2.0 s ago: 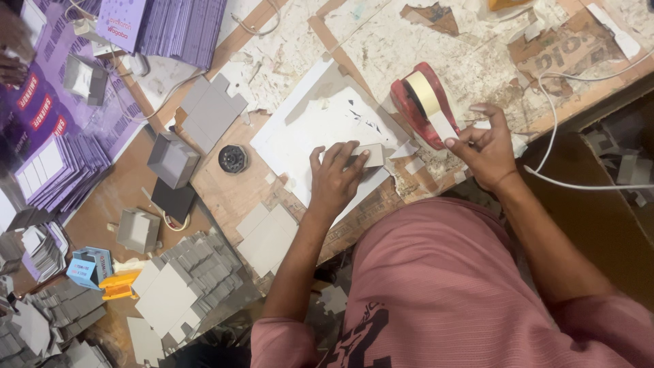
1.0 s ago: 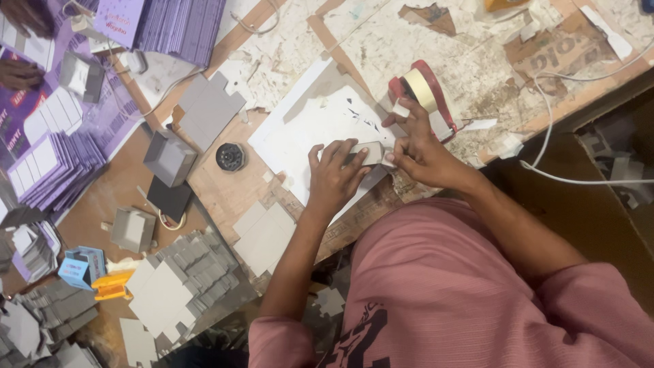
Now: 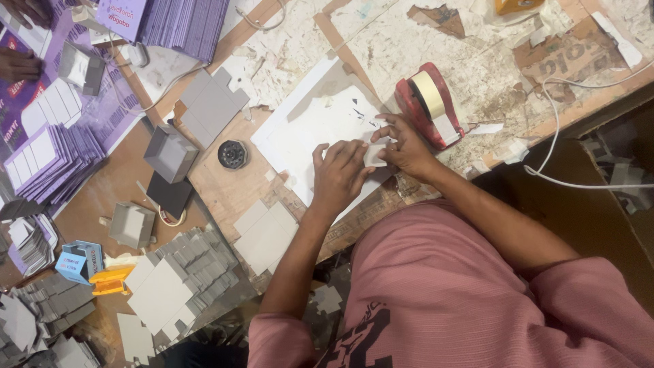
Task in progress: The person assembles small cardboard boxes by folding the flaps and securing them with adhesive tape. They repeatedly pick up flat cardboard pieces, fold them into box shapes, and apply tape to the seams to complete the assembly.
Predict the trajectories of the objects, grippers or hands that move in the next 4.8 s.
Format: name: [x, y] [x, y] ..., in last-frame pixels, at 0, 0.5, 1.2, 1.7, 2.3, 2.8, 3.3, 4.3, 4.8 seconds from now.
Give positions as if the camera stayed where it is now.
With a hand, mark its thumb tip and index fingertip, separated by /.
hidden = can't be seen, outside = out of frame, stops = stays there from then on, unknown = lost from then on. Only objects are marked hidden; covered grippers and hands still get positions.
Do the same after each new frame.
small grey cardboard box: [368, 158] [362, 155] [362, 173] [365, 176] [367, 178] [367, 180] [365, 181] [358, 174] [353, 184]
left hand: [374, 170]/[366, 146] [365, 167]/[349, 141] [372, 183]/[368, 159] [372, 182]/[367, 163] [371, 179]/[369, 162] [369, 177]/[369, 162] [368, 176]/[369, 162] [370, 200]/[364, 193] [366, 213]/[365, 204]
right hand: [373, 151]/[374, 117] [382, 154]/[385, 125] [380, 184]/[372, 149] [385, 180]/[378, 157] [385, 188]/[382, 149] [382, 189]/[379, 163] [374, 184]/[374, 177] [387, 178]/[384, 152] [385, 200]/[376, 164]

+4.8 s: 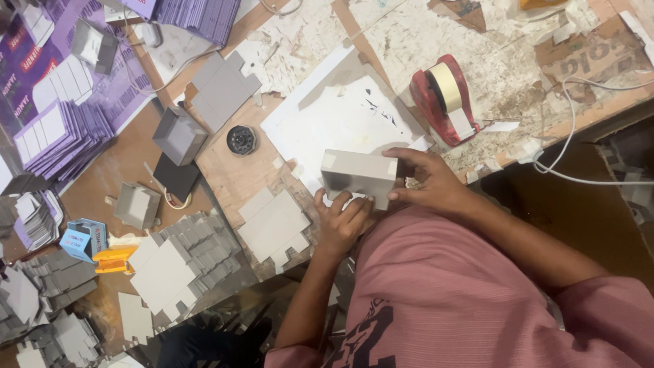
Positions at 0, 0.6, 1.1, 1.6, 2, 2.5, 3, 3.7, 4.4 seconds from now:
small grey cardboard box: [359, 178] [493, 213] hidden hidden hidden hidden hidden hidden hidden
grey cardboard box blank: [274, 225] [274, 225] [272, 220] [278, 223] [356, 195] [338, 165] [350, 156] [358, 156] [364, 148]
left hand: [371, 208]/[370, 199] [328, 201]/[311, 174] [311, 227]/[287, 186] [322, 230]/[281, 183] [393, 228]/[342, 198] [315, 203]/[255, 178] [328, 169]/[327, 148] [368, 161]/[365, 135] [366, 158]/[364, 134]
right hand: [391, 195]/[383, 158] [491, 170]/[482, 170] [604, 220]/[603, 219] unknown

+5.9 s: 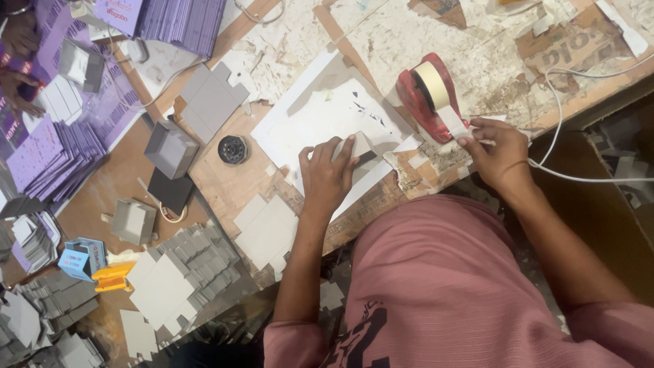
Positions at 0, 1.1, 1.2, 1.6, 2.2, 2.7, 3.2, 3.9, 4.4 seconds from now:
grey cardboard box blank: [355, 153] [352, 152] [352, 152] [350, 154] [351, 155] [351, 156] [351, 158] [360, 160] [358, 169]
left hand: [354, 160]/[352, 136] [353, 161]/[350, 137] [354, 161]/[350, 137] [355, 161]/[349, 138] [358, 164]/[351, 140] [356, 166]/[351, 141] [357, 166]/[350, 140] [360, 168]/[336, 137] [363, 153]/[338, 136]
right hand: [462, 138]/[466, 142] [451, 130]/[479, 98] [454, 137]/[485, 106] [472, 140]/[504, 111] [419, 169]/[423, 117] [370, 138]/[365, 95] [358, 148]/[352, 105] [377, 170]/[387, 124] [387, 187]/[384, 158]

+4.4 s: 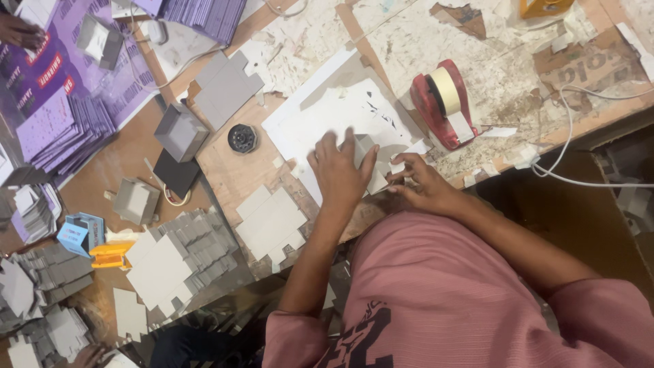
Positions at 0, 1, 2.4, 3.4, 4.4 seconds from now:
grey cardboard box blank: [368, 169] [374, 158] [376, 156] [373, 155] [366, 159]
left hand: [375, 153]/[352, 135] [387, 181]/[394, 147] [390, 174]/[396, 145] [391, 176]/[385, 125] [372, 197]/[377, 185]
right hand: [395, 190]/[394, 161] [390, 163]/[392, 138] [412, 158]/[408, 150] [383, 160]/[387, 151] [392, 166]/[393, 132]

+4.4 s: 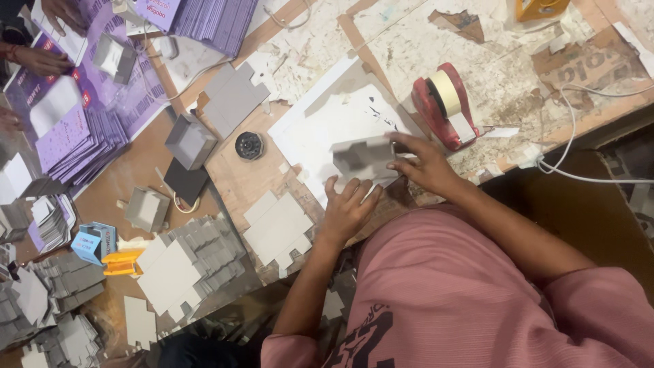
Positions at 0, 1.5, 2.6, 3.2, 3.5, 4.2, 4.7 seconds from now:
grey cardboard box blank: [365, 160] [373, 168] [373, 168] [375, 169] stops
left hand: [373, 198]/[377, 186] [380, 180]/[378, 160] [378, 180]/[377, 161] [381, 181]/[377, 161] [384, 180]/[373, 155] stops
right hand: [391, 167]/[390, 133] [451, 123]/[451, 135] [459, 129]/[485, 91] [471, 160]/[490, 126] [403, 160]/[414, 115] [392, 159]/[397, 105] [381, 167]/[378, 119]

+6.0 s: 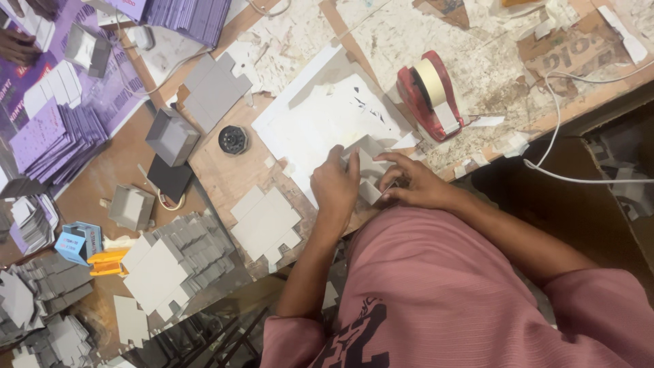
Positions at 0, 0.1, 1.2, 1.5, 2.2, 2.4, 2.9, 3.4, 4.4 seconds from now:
grey cardboard box blank: [366, 169] [369, 166] [379, 180] [381, 180] [381, 181] [381, 181] [377, 168] [481, 184] hidden
grey cardboard box blank: [265, 224] [265, 224] [265, 224] [265, 224] [265, 224] [265, 224] [265, 224] [265, 224] [343, 165]
left hand: [356, 154]/[345, 150] [371, 170]/[363, 153] [387, 194]/[382, 159] [388, 194]/[382, 160] [389, 195]/[383, 163] [388, 196]/[382, 164] [379, 204]/[379, 198] [332, 201]/[326, 189] [387, 206]/[367, 176]
right hand: [386, 197]/[374, 157] [389, 190]/[380, 150] [412, 176]/[409, 151] [402, 179]/[402, 141] [397, 181]/[391, 178] [403, 175]/[395, 175] [409, 177]/[406, 147] [522, 179]/[502, 159] [423, 212]/[423, 175]

